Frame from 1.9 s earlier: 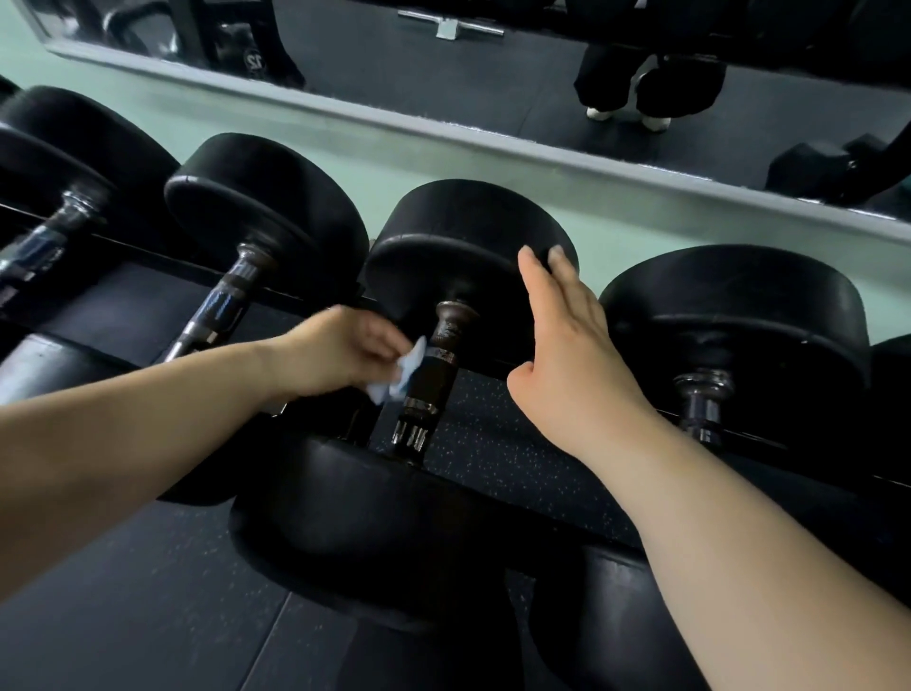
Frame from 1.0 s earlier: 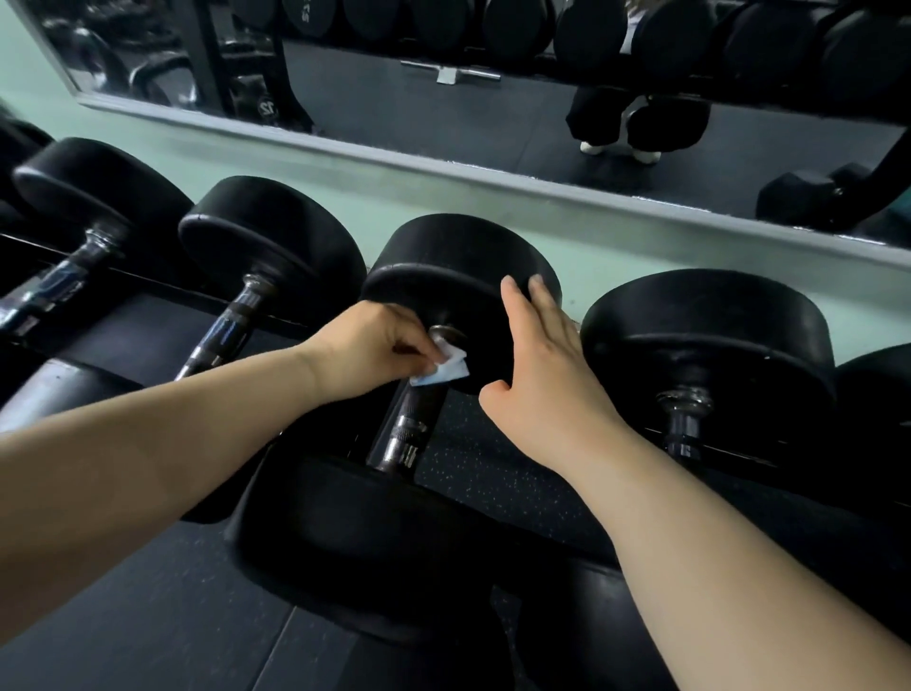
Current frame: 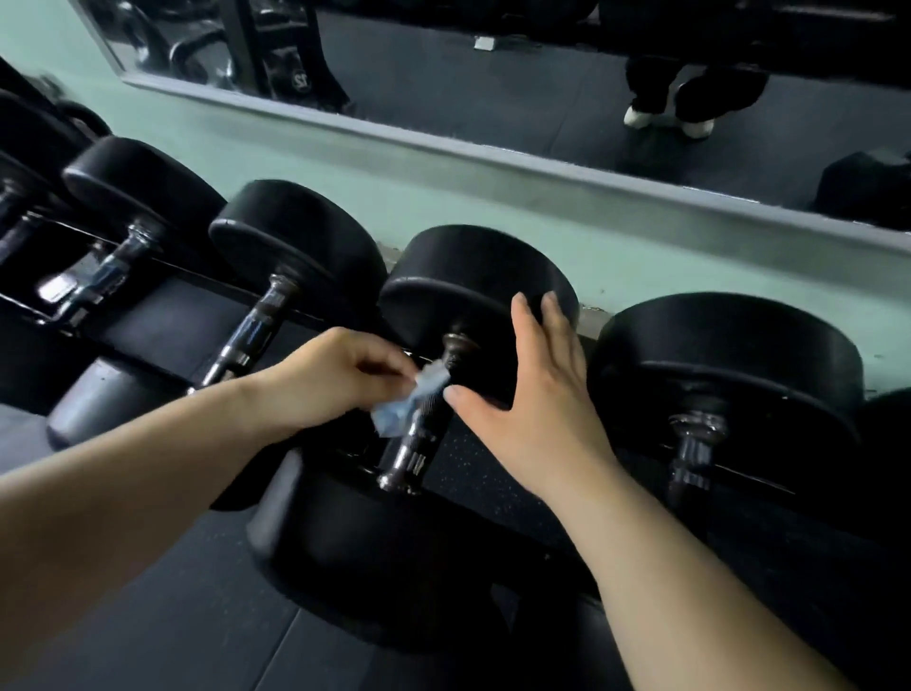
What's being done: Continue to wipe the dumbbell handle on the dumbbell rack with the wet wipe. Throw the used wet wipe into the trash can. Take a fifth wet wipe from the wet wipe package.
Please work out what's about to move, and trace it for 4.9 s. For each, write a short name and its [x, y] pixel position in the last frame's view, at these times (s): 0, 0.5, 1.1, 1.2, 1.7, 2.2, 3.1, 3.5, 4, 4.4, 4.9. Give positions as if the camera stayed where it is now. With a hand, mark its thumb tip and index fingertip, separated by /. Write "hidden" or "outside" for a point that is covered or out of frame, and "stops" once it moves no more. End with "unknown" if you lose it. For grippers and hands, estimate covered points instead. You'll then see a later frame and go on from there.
blue-stained wet wipe: [408, 400] [456, 520] outside outside hidden hidden outside outside hidden hidden hidden
left hand: [418, 389]/[425, 386] [628, 424]/[597, 407] unknown

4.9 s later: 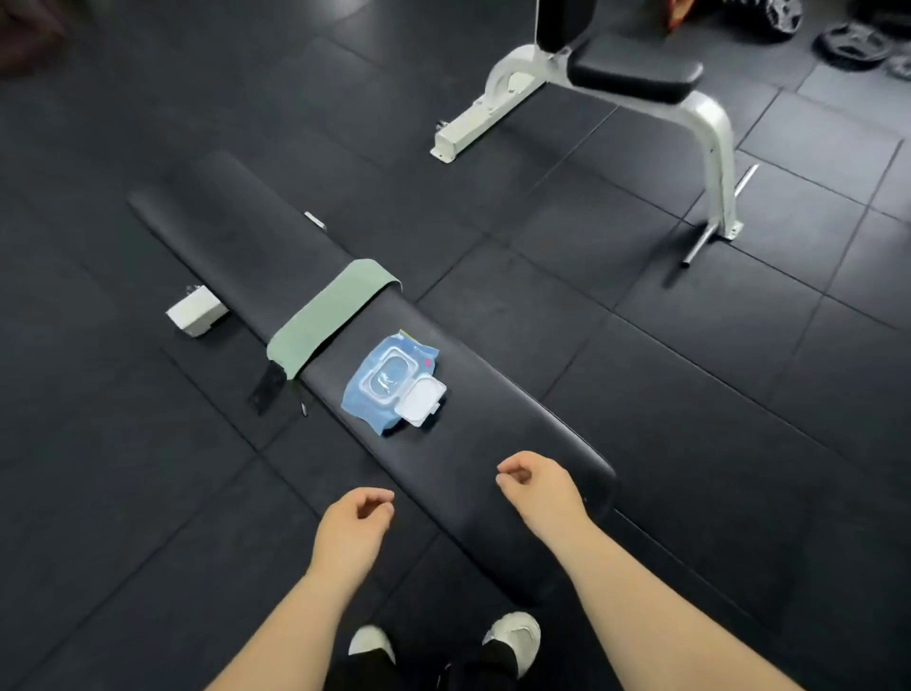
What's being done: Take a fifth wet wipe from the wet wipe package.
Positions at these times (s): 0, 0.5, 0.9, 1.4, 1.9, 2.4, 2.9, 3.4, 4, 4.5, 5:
white wet wipe: hidden hidden hidden hidden hidden [368, 348] [304, 343] [380, 306] outside outside outside
left hand: [385, 503]/[397, 495] [358, 382]/[357, 367] [357, 388]/[360, 372] [363, 402]/[365, 374] [386, 399]/[382, 385] [349, 345]/[350, 338] [297, 312]/[298, 307] [380, 260]/[384, 264] outside outside outside
right hand: [498, 471]/[492, 467] [393, 382]/[396, 371] [381, 382]/[384, 387] [409, 355]/[409, 361] [410, 354]/[411, 360] [414, 353]/[413, 362] [380, 368]/[382, 368] [388, 311]/[390, 307] outside outside outside

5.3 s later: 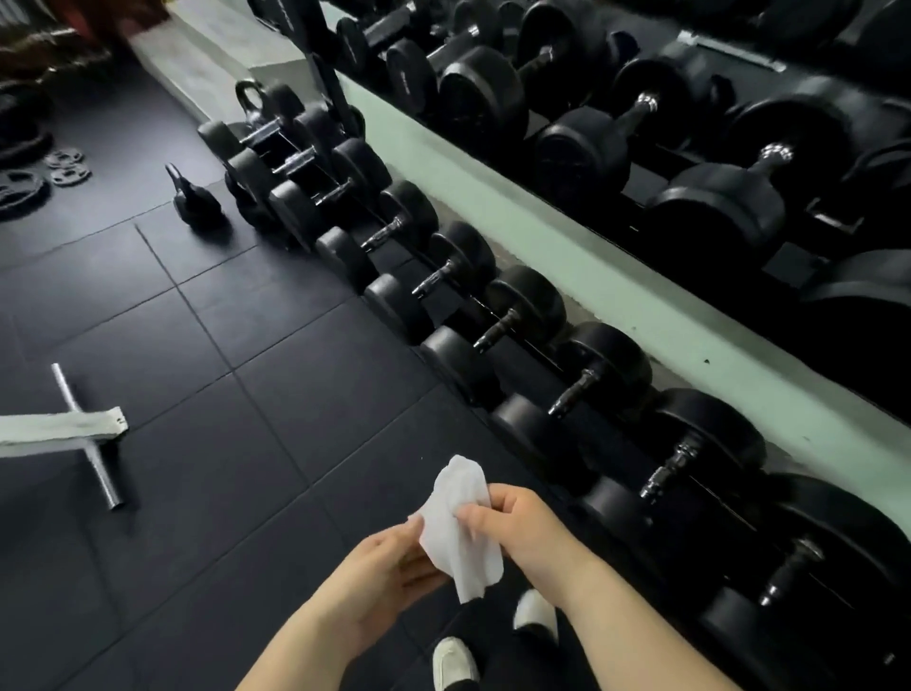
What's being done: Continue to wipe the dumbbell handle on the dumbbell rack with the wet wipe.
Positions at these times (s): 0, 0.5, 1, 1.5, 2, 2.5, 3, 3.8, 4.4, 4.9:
white wet wipe: [460, 527] [378, 301] [272, 176] [293, 184] [418, 278] [444, 299] [436, 292] [444, 288] [426, 299] [432, 275]
left hand: [428, 517]/[466, 540] [370, 289]/[376, 290] [257, 180]/[252, 162] [302, 187]/[305, 167] [376, 256]/[389, 255] [376, 274]/[393, 272] [377, 274]/[391, 275] [380, 277]/[385, 278] [379, 274]/[389, 277] [380, 275]/[392, 275]
right hand: [451, 506]/[444, 513] [387, 299]/[376, 299] [291, 198]/[280, 187] [301, 199]/[323, 190] [428, 272]/[425, 273] [455, 293]/[451, 291] [435, 289]/[434, 284] [446, 284]/[443, 278] [428, 297]/[424, 289] [430, 276]/[429, 278]

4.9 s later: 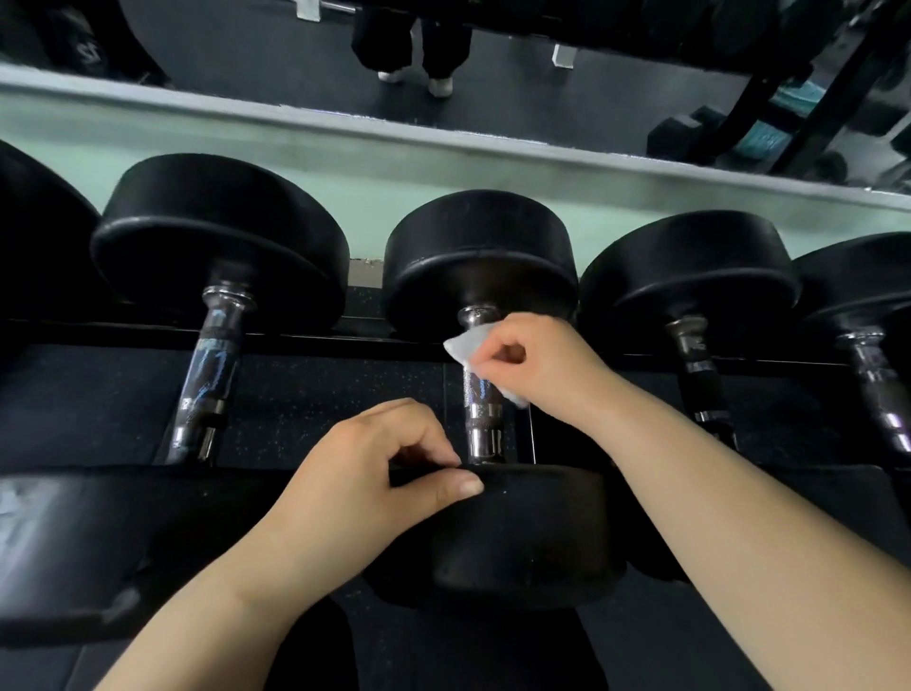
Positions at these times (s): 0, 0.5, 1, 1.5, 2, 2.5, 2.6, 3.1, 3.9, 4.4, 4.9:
white wet wipe: [477, 353] [480, 376] [476, 396] [503, 408] [405, 407] [467, 389] [464, 390] [469, 434] [474, 392] [471, 412] [454, 405]
left hand: [484, 492]/[470, 446] [481, 490]/[470, 436] [484, 487]/[469, 441] [487, 488]/[486, 385] [404, 350]/[393, 387] [483, 323]/[489, 359] [461, 310]/[481, 356] [484, 422]/[481, 414] [490, 365]/[487, 354] [489, 386]/[486, 374] [451, 377]/[464, 374]
right hand: [471, 359]/[470, 368] [471, 389]/[465, 399] [463, 411]/[464, 420] [493, 387]/[490, 388] [544, 371]/[517, 372] [555, 405]/[531, 432] [552, 406]/[530, 435] [552, 419]/[529, 440] stops

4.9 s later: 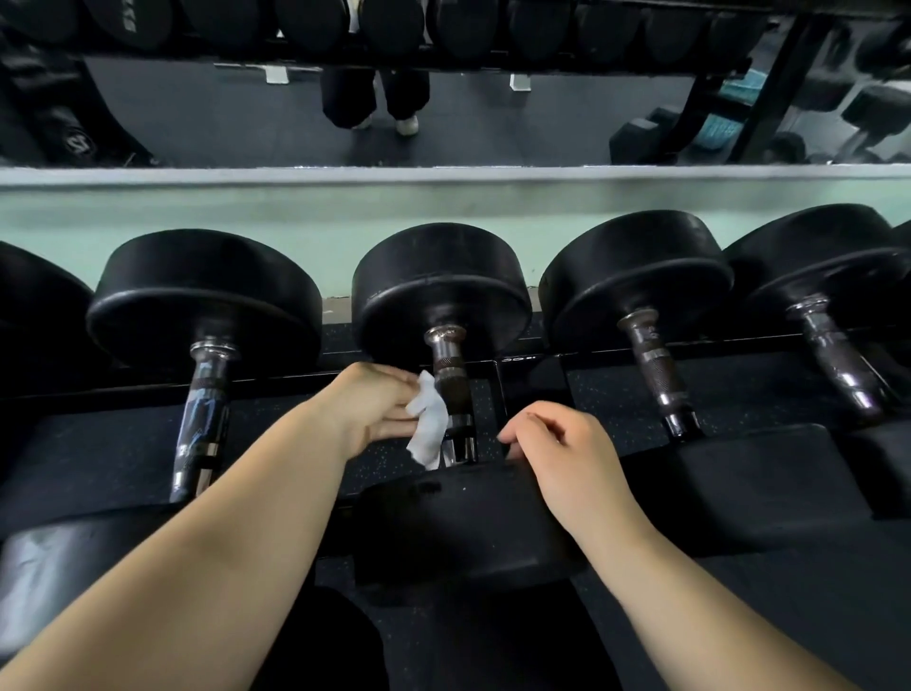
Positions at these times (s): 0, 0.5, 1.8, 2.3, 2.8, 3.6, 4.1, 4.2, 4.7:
white wet wipe: [427, 420] [424, 449] [421, 439] [311, 439] [294, 389] [235, 430] [240, 436] [230, 457] [219, 465]
left hand: [422, 395]/[432, 390] [421, 434]/[440, 428] [418, 428]/[431, 423] [282, 406]/[287, 407] [125, 444]/[115, 456] [140, 457]/[137, 472] stops
right hand: [515, 421]/[493, 446] [513, 426]/[493, 446] [512, 420]/[498, 446] [309, 453]/[314, 351] [281, 363]/[270, 361] [216, 420]/[207, 413] [216, 427]/[197, 430] [224, 451]/[204, 451] [226, 454]/[205, 455]

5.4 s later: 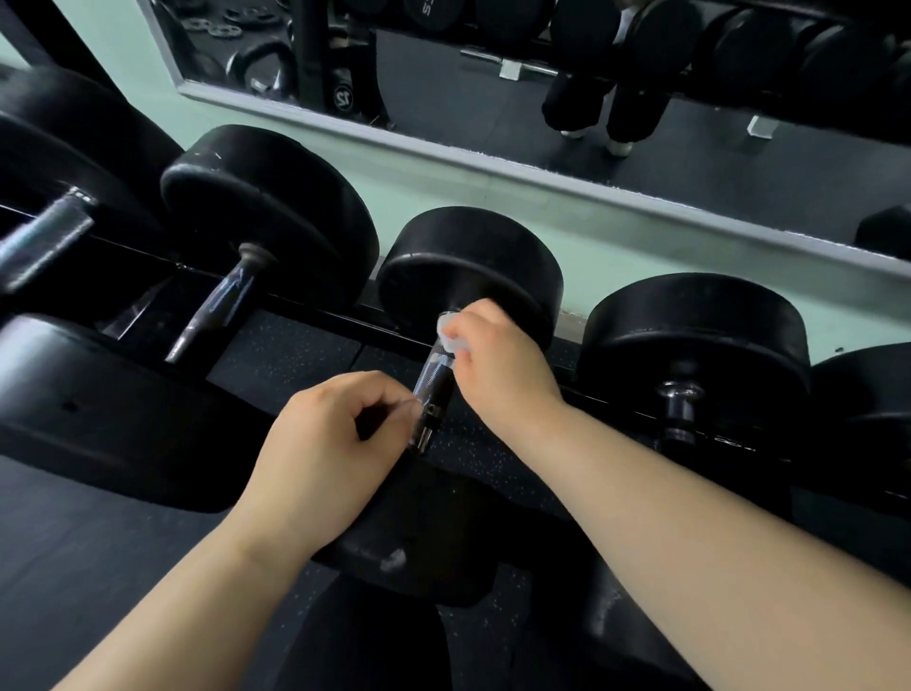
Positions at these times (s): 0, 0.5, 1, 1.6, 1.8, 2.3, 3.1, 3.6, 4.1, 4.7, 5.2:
white wet wipe: [450, 332] [433, 358] [429, 384] [426, 368] [452, 394] [430, 391] [371, 373] [414, 393] [410, 373] [400, 401] [404, 403]
left hand: [415, 403]/[424, 423] [419, 408]/[425, 427] [426, 409]/[423, 428] [403, 401]/[414, 424] [399, 382]/[414, 384] [470, 382]/[431, 319] [409, 351]/[391, 358] [435, 367]/[442, 358] [428, 368]/[433, 365] [407, 422]/[413, 418] [411, 425]/[405, 429]
right hand: [469, 343]/[446, 343] [444, 376]/[415, 373] [449, 403]/[410, 394] [447, 385]/[406, 377] [459, 370]/[426, 380] [432, 360]/[417, 332] [479, 409]/[452, 404] [478, 406]/[446, 413] [476, 409]/[447, 416] [471, 413]/[444, 424] [467, 417]/[440, 429]

